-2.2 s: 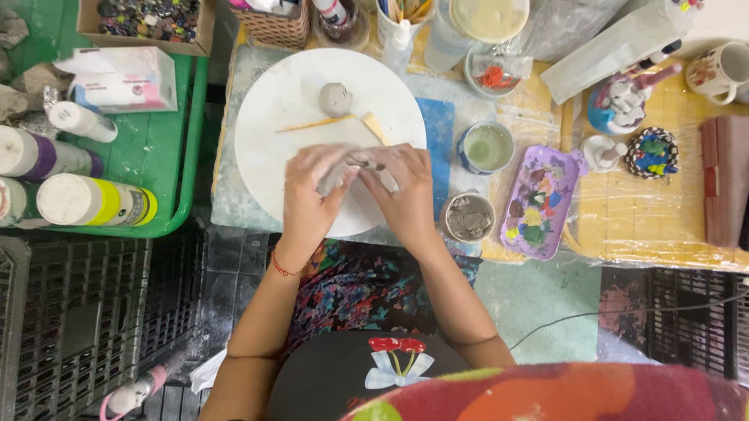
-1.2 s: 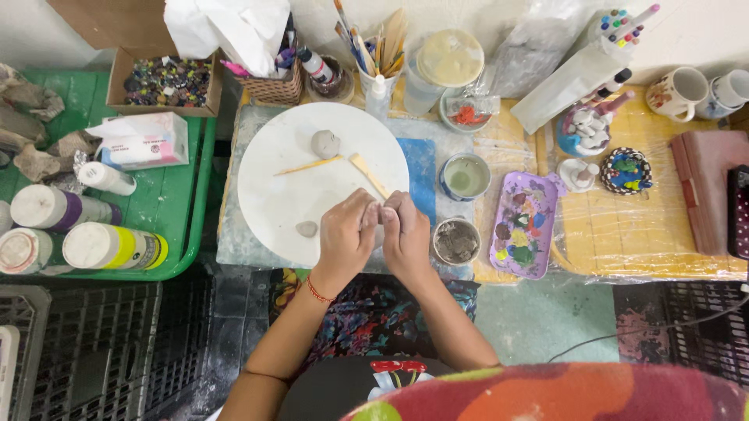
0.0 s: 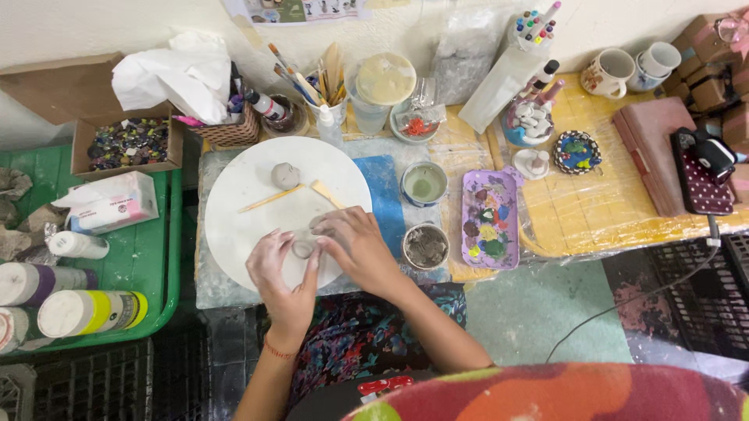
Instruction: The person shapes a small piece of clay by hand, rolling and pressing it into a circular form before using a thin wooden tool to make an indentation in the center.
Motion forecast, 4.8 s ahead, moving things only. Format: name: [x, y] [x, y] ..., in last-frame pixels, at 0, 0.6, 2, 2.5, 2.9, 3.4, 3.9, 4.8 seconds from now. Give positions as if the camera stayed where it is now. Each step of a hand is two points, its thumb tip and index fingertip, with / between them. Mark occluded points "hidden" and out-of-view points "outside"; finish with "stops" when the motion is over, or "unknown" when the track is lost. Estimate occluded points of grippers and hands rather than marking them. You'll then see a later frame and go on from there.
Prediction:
small round gray clay piece: hidden [323, 245] [323, 245] [323, 245] [323, 245] [332, 242] [338, 255] [335, 252]
teardrop-shaped gray clay piece: [302, 248] [417, 220] [456, 247] [445, 249] [309, 243] [305, 249] stops
left hand: [317, 252]/[277, 234] [409, 242]/[392, 207] [443, 268]/[446, 244] [445, 267]/[433, 245] [315, 256]/[297, 243] [323, 264]/[298, 242] [327, 261]/[324, 248] [300, 224]/[286, 199]
right hand: [320, 245]/[319, 230] [418, 244]/[412, 239] [454, 264]/[452, 244] [461, 267]/[447, 247] [412, 256]/[407, 243] [336, 248]/[340, 238] [343, 261]/[345, 247] [336, 255]/[335, 248]

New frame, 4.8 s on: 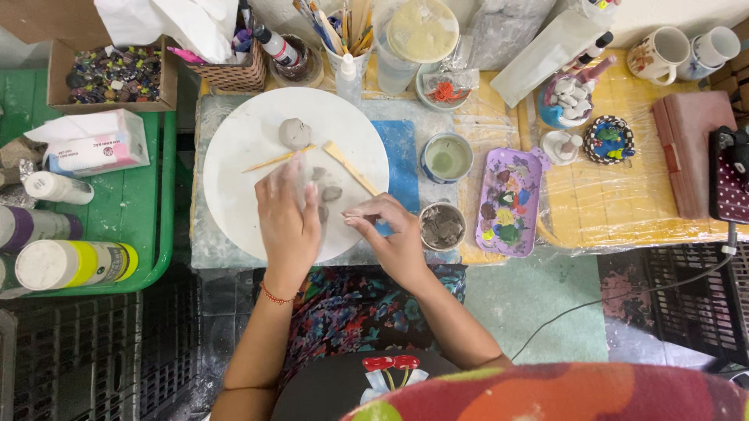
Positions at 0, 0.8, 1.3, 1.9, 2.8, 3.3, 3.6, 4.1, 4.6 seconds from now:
small round gray clay piece: [349, 216] hidden hidden [359, 239] [456, 160] [406, 228] [404, 236] [403, 239] [403, 242]
left hand: [316, 185]/[302, 155] [323, 198]/[365, 156] [319, 200]/[371, 164] [340, 199]/[372, 170] [350, 203]/[377, 164] [389, 177]/[433, 143] [392, 186]/[438, 157] [397, 188]/[450, 174] [386, 185]/[436, 158]
right hand: [351, 221]/[350, 213] [305, 239]/[303, 169] [301, 256]/[296, 183] [356, 251]/[362, 227] [456, 165]/[460, 159] [413, 238]/[419, 225] [406, 251]/[415, 234] stops

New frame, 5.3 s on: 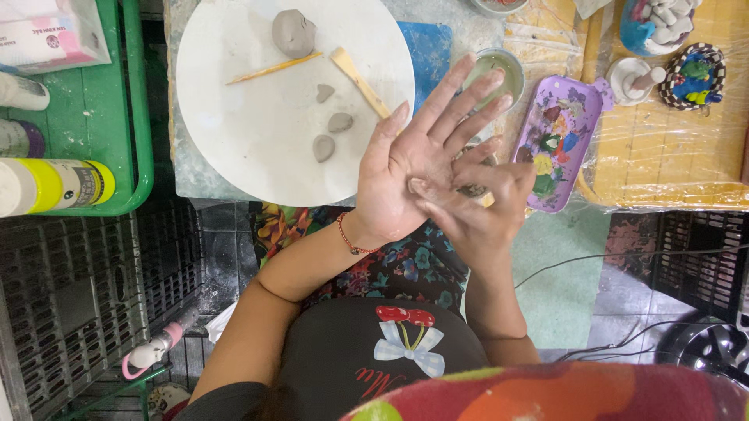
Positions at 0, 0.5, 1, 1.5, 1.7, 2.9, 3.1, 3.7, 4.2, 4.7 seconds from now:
left hand: [402, 105]/[467, 71] [398, 134]/[459, 91] [398, 131]/[458, 91] [404, 130]/[463, 117] [398, 120]/[460, 100] [398, 115]/[455, 111] [375, 110]/[447, 105] [373, 113]/[458, 105] [371, 121]/[456, 112] [359, 116]/[450, 106]
right hand: [416, 201]/[423, 189] [417, 198]/[434, 186] [418, 188]/[438, 181] [421, 197]/[428, 160] [425, 198]/[431, 157] [425, 183]/[449, 142] [432, 191]/[441, 148] [414, 194]/[421, 160] [420, 196]/[423, 166] [411, 202]/[428, 157]

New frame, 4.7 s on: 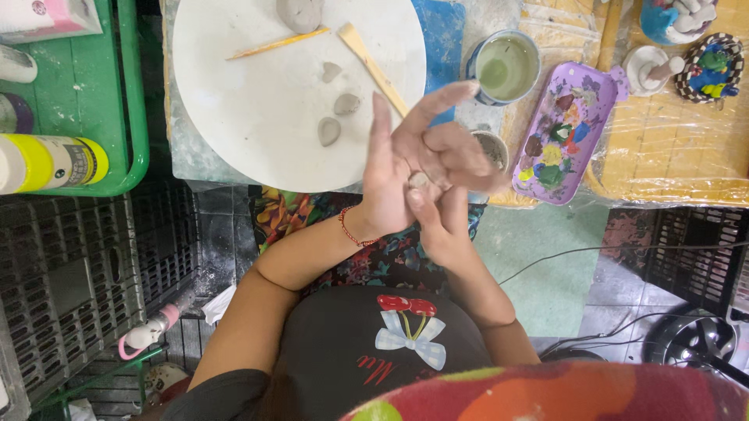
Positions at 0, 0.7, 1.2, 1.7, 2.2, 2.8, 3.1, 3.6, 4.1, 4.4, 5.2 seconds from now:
left hand: [369, 100]/[468, 93] [356, 111]/[470, 99] [356, 109]/[467, 99] [399, 103]/[466, 103] [398, 111]/[488, 98] [405, 100]/[478, 126] [371, 104]/[472, 136] [386, 113]/[485, 149] [403, 113]/[499, 119] [381, 106]/[495, 105] [389, 114]/[465, 105]
right hand: [417, 193]/[437, 146] [429, 185]/[441, 163] [427, 181]/[439, 147] [436, 192]/[433, 148] [424, 178]/[453, 142] [427, 169]/[427, 158] [411, 187]/[434, 139] [421, 178]/[432, 148] [436, 169]/[439, 137] [426, 182]/[442, 138] [430, 202]/[428, 145]

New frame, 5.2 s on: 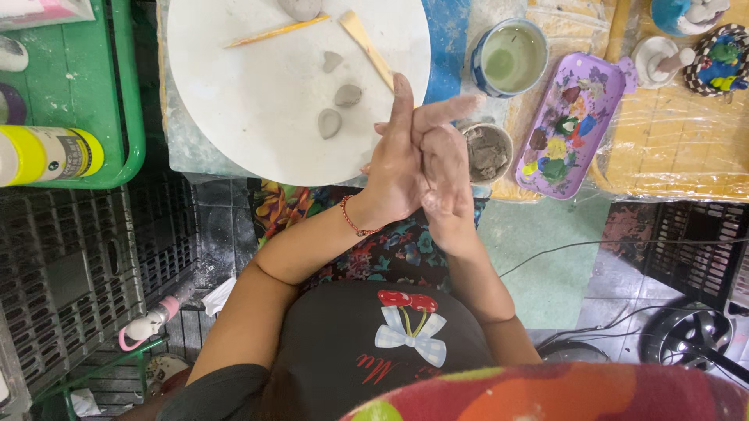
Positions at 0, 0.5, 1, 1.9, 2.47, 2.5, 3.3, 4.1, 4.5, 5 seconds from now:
small round gray clay piece: [424, 176] [426, 176] [420, 170] [424, 170] [418, 167] [419, 165] [402, 165] [390, 169] [393, 170] [396, 166]
left hand: [390, 106]/[469, 97] [340, 112]/[478, 144] [350, 85]/[463, 100] [393, 99]/[486, 117] [396, 106]/[492, 126] [401, 108]/[496, 131] [364, 90]/[465, 80] [362, 85]/[450, 67] [370, 93]/[451, 102] [386, 100]/[468, 118]
right hand: [432, 197]/[430, 138] [431, 174]/[442, 140] [422, 173]/[420, 150] [430, 166]/[430, 147] [415, 171]/[436, 137] [417, 168]/[439, 136] [403, 168]/[420, 130] [395, 169]/[409, 138] [395, 173]/[408, 134] [410, 150]/[423, 117]

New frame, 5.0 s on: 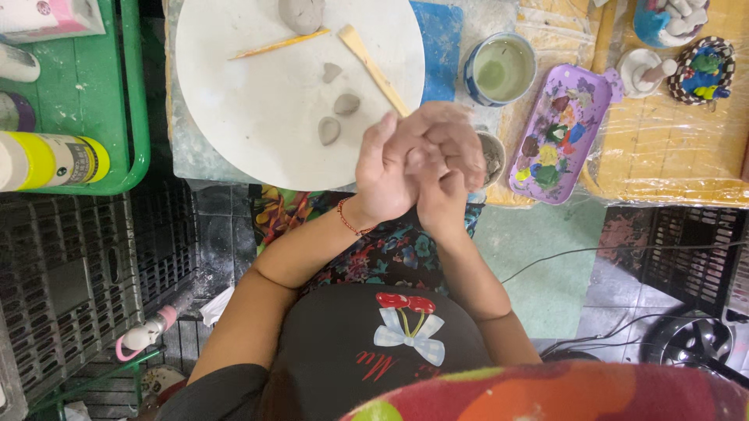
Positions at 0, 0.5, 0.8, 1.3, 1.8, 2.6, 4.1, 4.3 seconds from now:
left hand: [384, 109]/[461, 126] [362, 95]/[433, 101] [358, 95]/[436, 102] [359, 99]/[433, 107] [372, 98]/[440, 106] [445, 154]/[459, 157] [428, 217]/[438, 205] [420, 220]/[429, 209]
right hand: [407, 158]/[420, 126] [399, 169]/[422, 132] [396, 173]/[414, 129] [390, 165]/[412, 124] [402, 157]/[426, 110] [435, 180]/[459, 169] [426, 211]/[437, 175] [424, 218]/[429, 188]

